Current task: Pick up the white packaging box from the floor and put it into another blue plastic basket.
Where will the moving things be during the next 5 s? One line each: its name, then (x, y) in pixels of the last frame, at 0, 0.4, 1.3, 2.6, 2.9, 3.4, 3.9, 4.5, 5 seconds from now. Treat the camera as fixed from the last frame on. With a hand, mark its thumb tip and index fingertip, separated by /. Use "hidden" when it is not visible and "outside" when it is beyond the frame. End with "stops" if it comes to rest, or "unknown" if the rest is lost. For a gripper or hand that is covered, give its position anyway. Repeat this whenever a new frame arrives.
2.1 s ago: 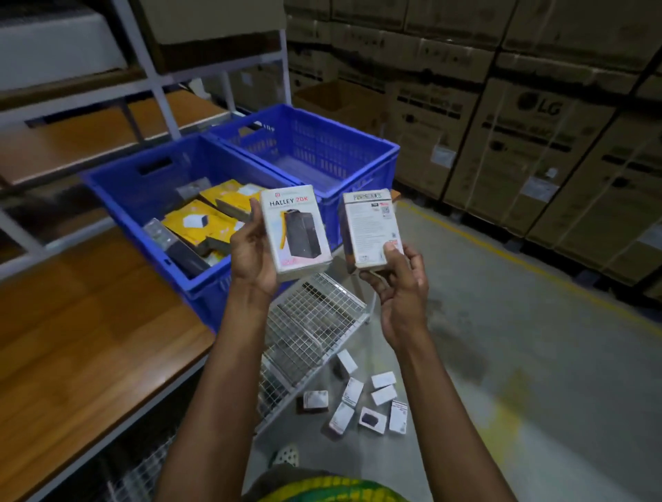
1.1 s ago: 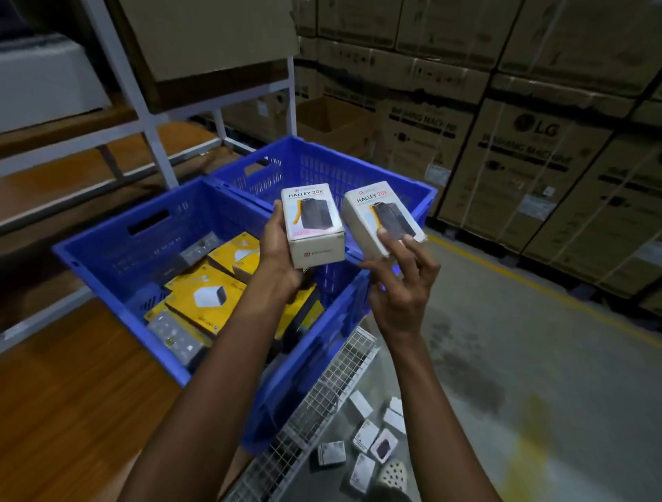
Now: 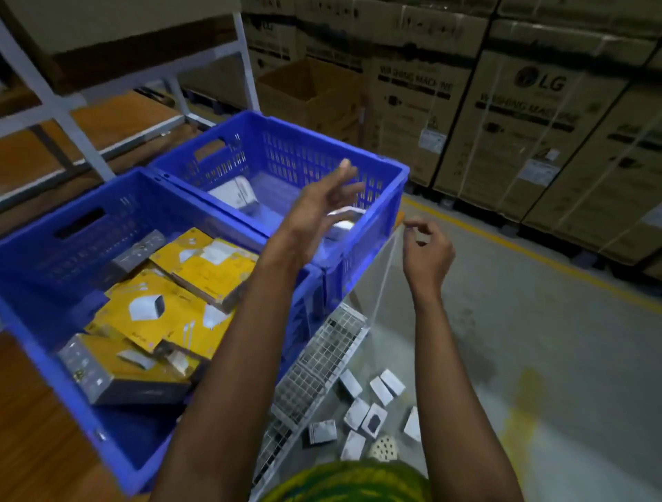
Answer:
white Halley power bank box: (356, 413) (356, 413) (356, 413) (431, 317) (450, 308) (402, 295) (316, 194) (270, 167) (272, 176)
white Halley power bank box: (373, 420) (373, 420) (375, 434) (482, 340) (487, 304) (463, 269) (400, 209) (326, 172) (319, 179)
left hand: (343, 169)/(358, 177) (378, 344)/(389, 355) (370, 426)/(364, 425) (424, 337)/(417, 329) (437, 335)/(441, 327) (415, 340)/(370, 316) (300, 202)/(285, 208) (257, 164)/(265, 177) (273, 188)/(279, 184)
right hand: (412, 232)/(407, 224) (453, 374)/(452, 365) (381, 421)/(385, 420) (507, 363)/(489, 350) (548, 351)/(501, 334) (514, 321)/(491, 303) (408, 241)/(430, 226) (344, 179)/(333, 183) (326, 203)/(324, 193)

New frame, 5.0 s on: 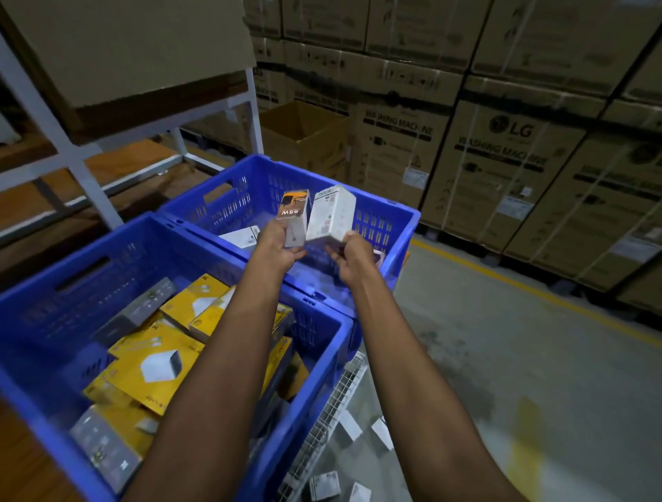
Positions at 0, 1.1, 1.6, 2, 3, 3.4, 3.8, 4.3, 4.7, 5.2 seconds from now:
white Halley power bank box: (293, 216) (297, 246) stops
white Halley power bank box: (331, 216) (334, 242) stops
white Halley power bank box: (325, 485) (325, 485) (325, 485) (328, 487) (369, 435) (417, 385) (403, 350) (392, 288) (337, 234) (288, 196)
white Halley power bank box: (360, 493) (360, 493) (360, 493) outside (438, 442) (509, 395) (508, 333) (499, 267) (414, 213) (370, 190)
left hand: (290, 227)/(298, 223) (393, 393)/(404, 395) (379, 482)/(382, 474) outside/(350, 501) (390, 457)/(367, 448) (457, 452)/(431, 416) (444, 452)/(448, 394) (443, 317)/(386, 328) (352, 183)/(327, 201) (270, 175)/(268, 198)
right hand: (342, 240)/(338, 230) (483, 382)/(474, 370) (419, 486)/(410, 480) (363, 490)/(369, 476) (449, 475)/(438, 461) (568, 466)/(525, 438) (569, 393)/(523, 375) (548, 289)/(527, 287) (451, 230)/(421, 238) (396, 200)/(374, 210)

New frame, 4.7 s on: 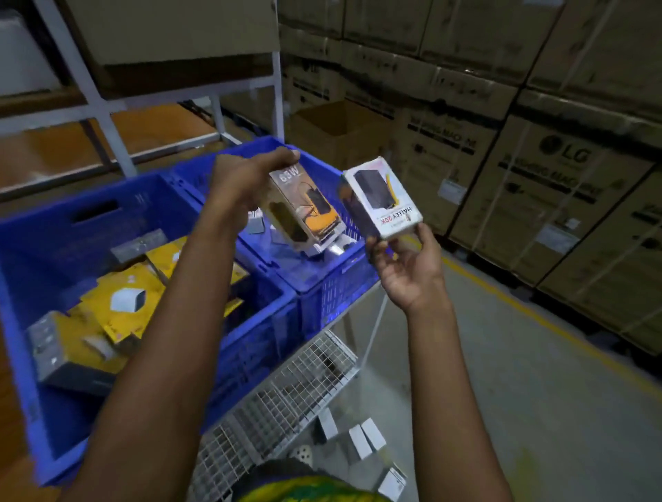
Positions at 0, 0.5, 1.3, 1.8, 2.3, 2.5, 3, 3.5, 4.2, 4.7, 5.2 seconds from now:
white Halley power bank box: (302, 208) (274, 168) (293, 215) (278, 246) stops
white Halley power bank box: (380, 199) (346, 171) (313, 210) (342, 239) hidden hidden hidden hidden hidden hidden hidden
white Halley power bank box: (360, 441) (360, 441) (360, 441) (360, 441) (360, 441) (360, 441) (360, 441) (363, 439) (393, 362) (375, 313) (301, 345)
white Halley power bank box: (392, 483) (392, 483) (392, 483) (392, 483) (392, 483) (392, 483) (392, 483) (390, 479) (450, 376) (488, 329) (427, 347)
left hand: (299, 150)/(282, 167) (252, 144)/(248, 165) (274, 185)/(274, 202) (413, 279)/(403, 260) (402, 406)/(401, 408) (404, 412)/(403, 417) (378, 453)/(372, 443) (372, 456)/(361, 418) (412, 381)/(381, 344) (347, 302)/(368, 312) (256, 322)/(304, 297)
right hand: (409, 219)/(379, 224) (371, 186)/(348, 194) (323, 197)/(325, 196) (424, 274)/(424, 274) (521, 464)/(516, 479) (482, 471)/(478, 477) (395, 467)/(412, 463) (388, 467)/(398, 468) (466, 379)/(466, 374) (517, 341)/(504, 329) (460, 333)/(428, 314)

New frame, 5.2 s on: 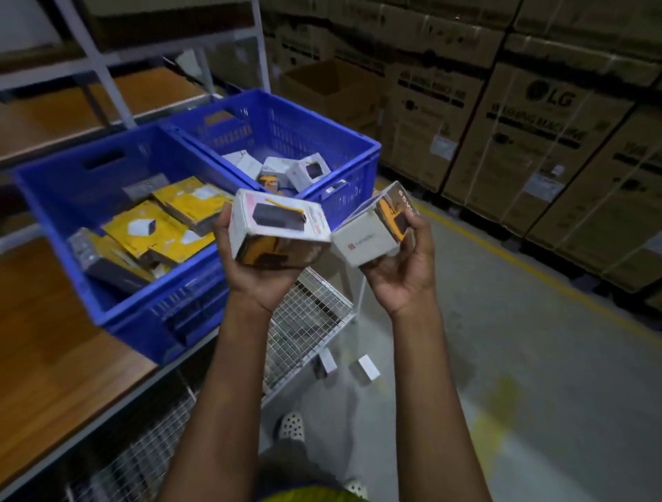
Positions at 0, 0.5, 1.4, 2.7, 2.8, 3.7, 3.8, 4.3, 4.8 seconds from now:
white Halley power bank box: (279, 230) (244, 166) (272, 152) hidden hidden hidden hidden hidden hidden
white Halley power bank box: (374, 225) (348, 176) (295, 127) hidden hidden hidden hidden hidden hidden
white Halley power bank box: (327, 361) (327, 361) (327, 361) (327, 361) (327, 361) (327, 361) (327, 361) (328, 358) (362, 337)
white Halley power bank box: (367, 367) (367, 367) (367, 367) (367, 367) (367, 367) (367, 367) (367, 367) (365, 362) (390, 348)
left hand: (241, 205)/(281, 196) (264, 175)/(218, 167) (266, 158)/(273, 143) (419, 450)/(417, 426) (407, 458)/(404, 433) (360, 356)/(361, 347) (356, 361)/(354, 353) (342, 365)/(318, 363) (356, 345)/(359, 348)
right hand: (398, 211)/(380, 208) (359, 193)/(384, 206) (297, 166)/(319, 152) (427, 462)/(435, 469) (418, 466)/(428, 473) (395, 355)/(402, 354) (387, 359)/(394, 356) (359, 370)/(372, 358) (392, 349)/(390, 351)

